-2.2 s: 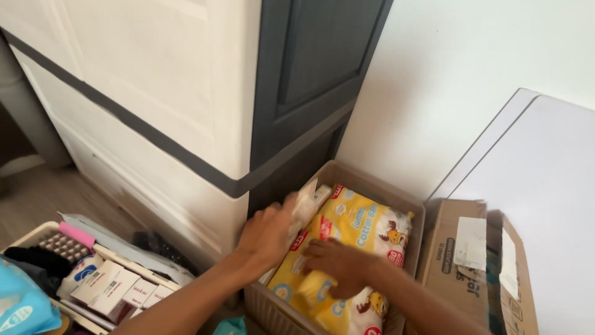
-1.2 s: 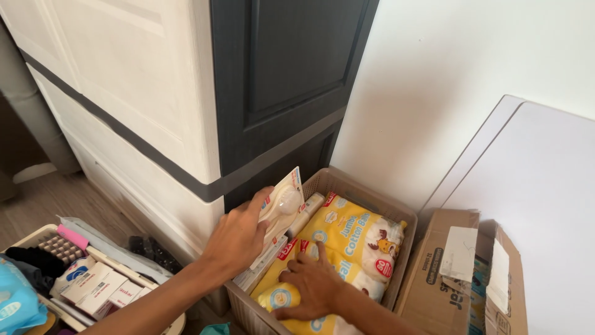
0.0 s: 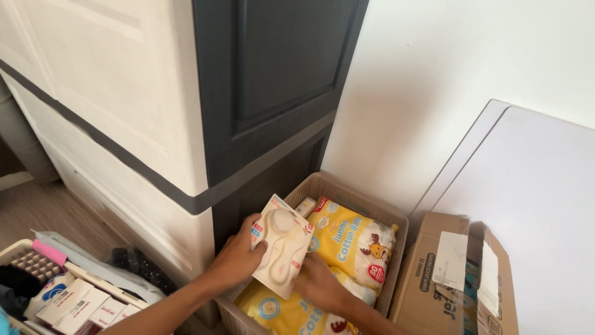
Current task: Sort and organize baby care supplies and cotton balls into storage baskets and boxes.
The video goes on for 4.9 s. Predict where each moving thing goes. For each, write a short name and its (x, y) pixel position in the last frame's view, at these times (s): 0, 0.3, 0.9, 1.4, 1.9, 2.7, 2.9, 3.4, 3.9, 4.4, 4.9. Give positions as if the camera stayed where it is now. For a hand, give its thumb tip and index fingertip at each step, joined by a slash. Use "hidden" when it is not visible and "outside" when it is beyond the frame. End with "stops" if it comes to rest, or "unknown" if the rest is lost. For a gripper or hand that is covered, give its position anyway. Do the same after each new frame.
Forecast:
baby brush and comb blister pack: (280, 245) (288, 271) (277, 280) (282, 269) (272, 277) hidden hidden hidden hidden hidden hidden
left hand: (265, 240)/(260, 215) (264, 263)/(263, 238) (272, 303)/(272, 272) (274, 317)/(277, 264) (311, 283)/(310, 255) outside outside outside outside outside outside
right hand: (292, 281)/(292, 259) (296, 259)/(319, 246) (280, 282)/(304, 254) (284, 320)/(307, 256) (326, 313)/(331, 266) outside outside outside outside outside outside

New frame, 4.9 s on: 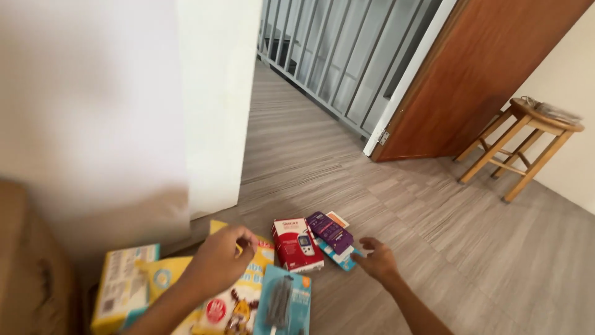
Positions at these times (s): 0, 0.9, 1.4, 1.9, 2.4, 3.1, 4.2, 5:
purple Kleenfant Bedtime pouches: (330, 232) (337, 224) (362, 233) (363, 298) (293, 256) (278, 263) (249, 278) (229, 269)
small white and orange Posh box: (337, 220) (337, 220) (337, 220) (337, 220) (345, 270) (343, 290) (279, 283) hidden
blue baby nail clipper pack: (341, 258) (341, 258) (341, 258) (341, 258) (341, 258) (341, 258) (340, 274) (235, 324)
left hand: (255, 246)/(253, 244) (315, 243)/(313, 241) (329, 288)/(329, 280) (346, 285)/(338, 254) (279, 263)/(268, 262) (261, 276)/(260, 269) (229, 291)/(222, 287) (201, 306)/(202, 291)
right hand: (352, 256)/(362, 240) (348, 235)/(347, 231) (368, 238)/(363, 239) (367, 292)/(363, 296) (340, 283)/(349, 263) (364, 282)/(359, 283) (353, 282)/(352, 275) (257, 284)/(245, 287)

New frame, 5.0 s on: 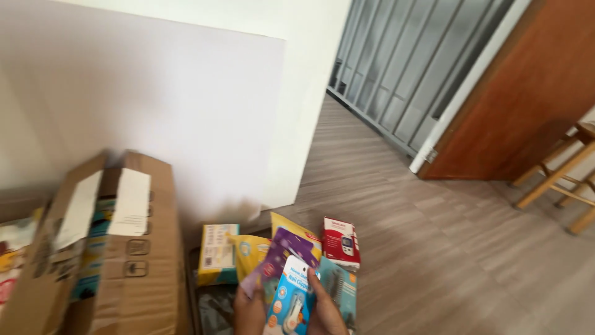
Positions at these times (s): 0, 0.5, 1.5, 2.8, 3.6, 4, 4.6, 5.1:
purple Kleenfant Bedtime pouches: (282, 258) (292, 255) outside outside outside hidden hidden hidden
blue baby nail clipper pack: (291, 300) (287, 303) outside outside outside stops
left hand: (259, 284)/(259, 273) (271, 310)/(243, 297) outside outside outside unknown
right hand: (312, 269)/(300, 271) (303, 271)/(294, 278) outside outside outside unknown

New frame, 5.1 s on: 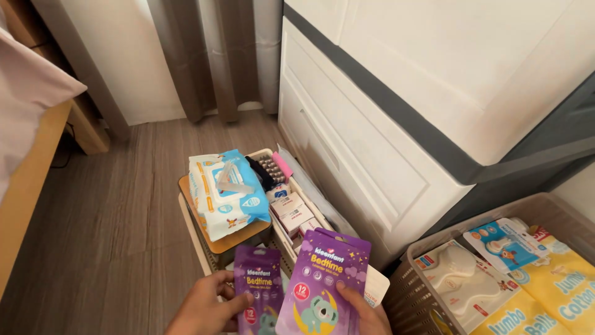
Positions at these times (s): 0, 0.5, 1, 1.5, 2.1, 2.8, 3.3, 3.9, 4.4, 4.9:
purple Kleenfant Bedtime pouches: (323, 287) (327, 281) (349, 275) (375, 283) (398, 273) (347, 250) (392, 260) (410, 261) (415, 264) (441, 273)
purple Kleenfant Bedtime pouch: (258, 291) (257, 240) (299, 240) (354, 241) (364, 246) hidden hidden hidden hidden hidden
small white and orange Posh box: (375, 287) (389, 281) (409, 279) (445, 293) (444, 292) (438, 297) (566, 321) (563, 279) (530, 268) (528, 259)
blue baby nail clipper pack: (502, 245) (502, 245) (502, 245) (502, 245) (502, 245) (502, 245) (502, 245) (502, 245) (502, 245) (529, 237)
left hand: (252, 294)/(242, 282) (240, 242)/(235, 226) (277, 237)/(267, 206) (340, 259)/(331, 228) (334, 242)/(320, 224) (335, 245)/(339, 229) (379, 255)/(380, 244) (395, 266)/(391, 246) (394, 268)/(390, 247) (419, 274)/(416, 253)
right hand: (342, 283)/(340, 265) (343, 278)/(346, 259) (362, 274)/(365, 251) (393, 276)/(399, 253) (413, 272)/(407, 262) (458, 295)/(450, 274) (577, 334)/outside (549, 292)/(574, 285) (520, 267)/(526, 262) (530, 251)/(521, 248)

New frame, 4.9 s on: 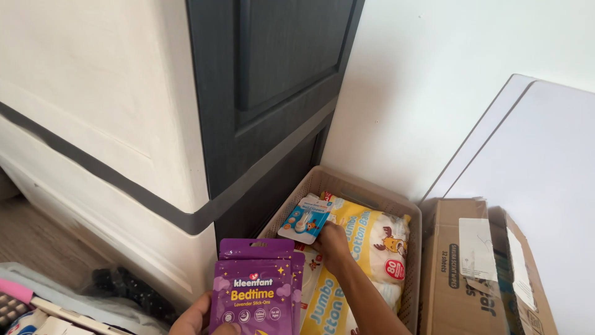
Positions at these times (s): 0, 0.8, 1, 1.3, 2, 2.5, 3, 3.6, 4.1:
purple Kleenfant Bedtime pouches: (257, 296) (265, 269) (259, 265) (258, 253) (281, 220) (319, 209) (315, 206) (315, 211) (314, 211)
small white and orange Posh box: (319, 233) (324, 227) (329, 222) (329, 205) (306, 229) (302, 252) hidden hidden hidden
blue baby nail clipper pack: (305, 220) (318, 211) (322, 209) (322, 209) (322, 209) hidden hidden hidden hidden
left hand: (232, 317)/(231, 289) (251, 277)/(248, 257) (245, 275)/(233, 243) (245, 263)/(234, 228) (272, 225)/(259, 189) (296, 212)/(295, 183) (315, 250)/(306, 208) (316, 251)/(311, 207) (317, 245)/(309, 208)
right hand: (318, 225)/(315, 223) (315, 222)/(317, 231) (337, 212)/(338, 223) (337, 211)/(348, 209) (311, 215)/(311, 221) (319, 210)/(319, 207) (321, 215)/(336, 203) (313, 226)/(323, 210) (318, 226)/(320, 209)

